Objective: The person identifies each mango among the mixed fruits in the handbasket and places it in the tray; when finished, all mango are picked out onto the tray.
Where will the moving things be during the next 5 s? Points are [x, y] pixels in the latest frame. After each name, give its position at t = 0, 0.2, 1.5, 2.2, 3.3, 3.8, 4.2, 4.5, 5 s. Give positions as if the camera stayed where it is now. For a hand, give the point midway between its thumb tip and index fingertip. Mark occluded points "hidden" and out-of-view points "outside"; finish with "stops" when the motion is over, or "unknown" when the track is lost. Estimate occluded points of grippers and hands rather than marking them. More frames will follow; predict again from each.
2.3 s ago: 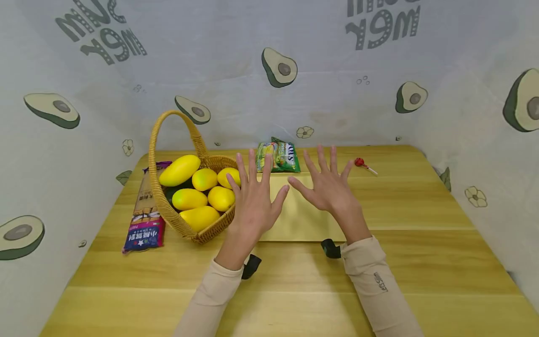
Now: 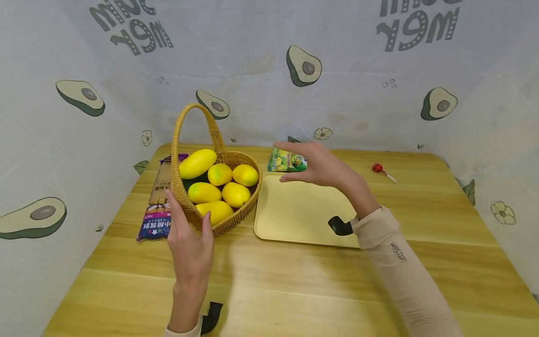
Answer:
yellow mango: [198, 164] [198, 164] [195, 163] [197, 163] [197, 159] [211, 161] [234, 164] [253, 170] [284, 167]
left hand: [198, 202] [198, 206] [201, 210] stops
right hand: [287, 163] [269, 161] [201, 154] [208, 157] [205, 156] [220, 160] [242, 165] [260, 168] [292, 168]

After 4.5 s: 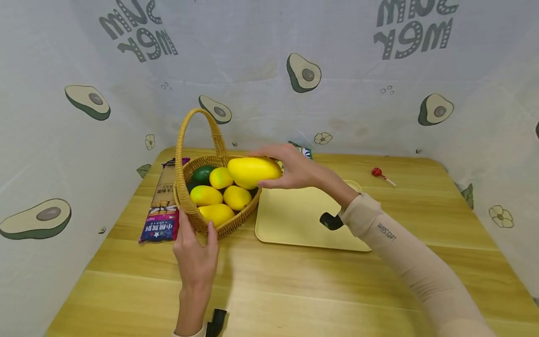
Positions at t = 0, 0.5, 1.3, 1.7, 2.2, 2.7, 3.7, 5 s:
yellow mango: [254, 172] [284, 170] [287, 179] [285, 181] stops
right hand: [261, 170] [292, 171] [296, 180] [294, 181] [291, 181] [291, 181] [291, 181] [291, 170]

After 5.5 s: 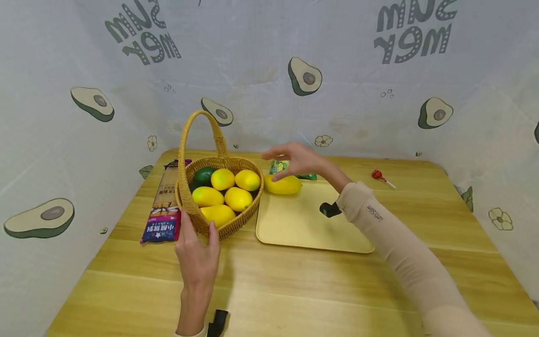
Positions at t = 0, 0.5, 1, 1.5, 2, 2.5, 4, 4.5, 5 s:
yellow mango: [247, 180] [247, 180] [247, 179] [247, 179] [244, 174] [247, 169] [276, 183] [281, 193] [286, 202]
right hand: [277, 169] [262, 173] [257, 180] [253, 180] [247, 171] [252, 160] [296, 178] [304, 189] [308, 196]

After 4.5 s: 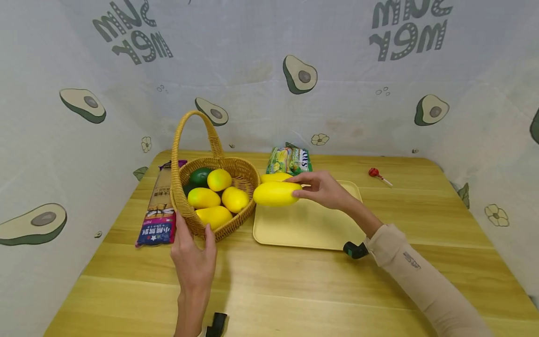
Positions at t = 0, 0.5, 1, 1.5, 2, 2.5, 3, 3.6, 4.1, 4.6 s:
yellow mango: [277, 194] [282, 202] [279, 206] stops
right hand: [301, 189] [305, 196] [299, 202] [301, 202] [301, 202] [300, 204] [302, 203] [300, 187] [272, 172] [242, 164]

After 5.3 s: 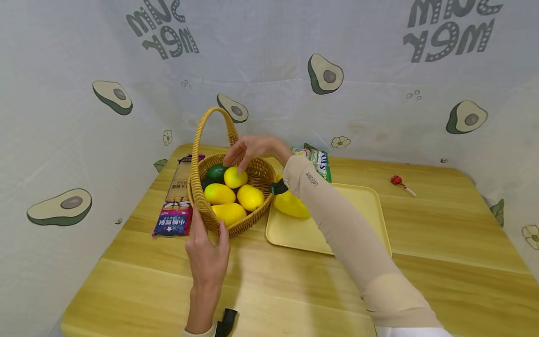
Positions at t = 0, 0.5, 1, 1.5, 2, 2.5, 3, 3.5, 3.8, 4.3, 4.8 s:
yellow mango: [235, 177] [235, 177] [235, 177] [236, 173] [238, 160] [256, 165] [280, 185] [292, 202] [294, 215] [294, 222] [293, 229]
right hand: [239, 167] [239, 174] [240, 177] [239, 170] [239, 152] [256, 157] [278, 173] [292, 200] [298, 217] [302, 225] [299, 233]

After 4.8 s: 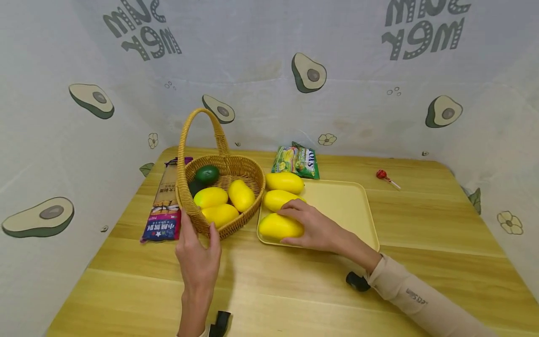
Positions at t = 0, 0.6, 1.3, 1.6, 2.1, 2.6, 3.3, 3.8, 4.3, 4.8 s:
right hand: [288, 230] [289, 229] [289, 229] [287, 226] [266, 195] [237, 180] [217, 182] [217, 190] [219, 194] [219, 189]

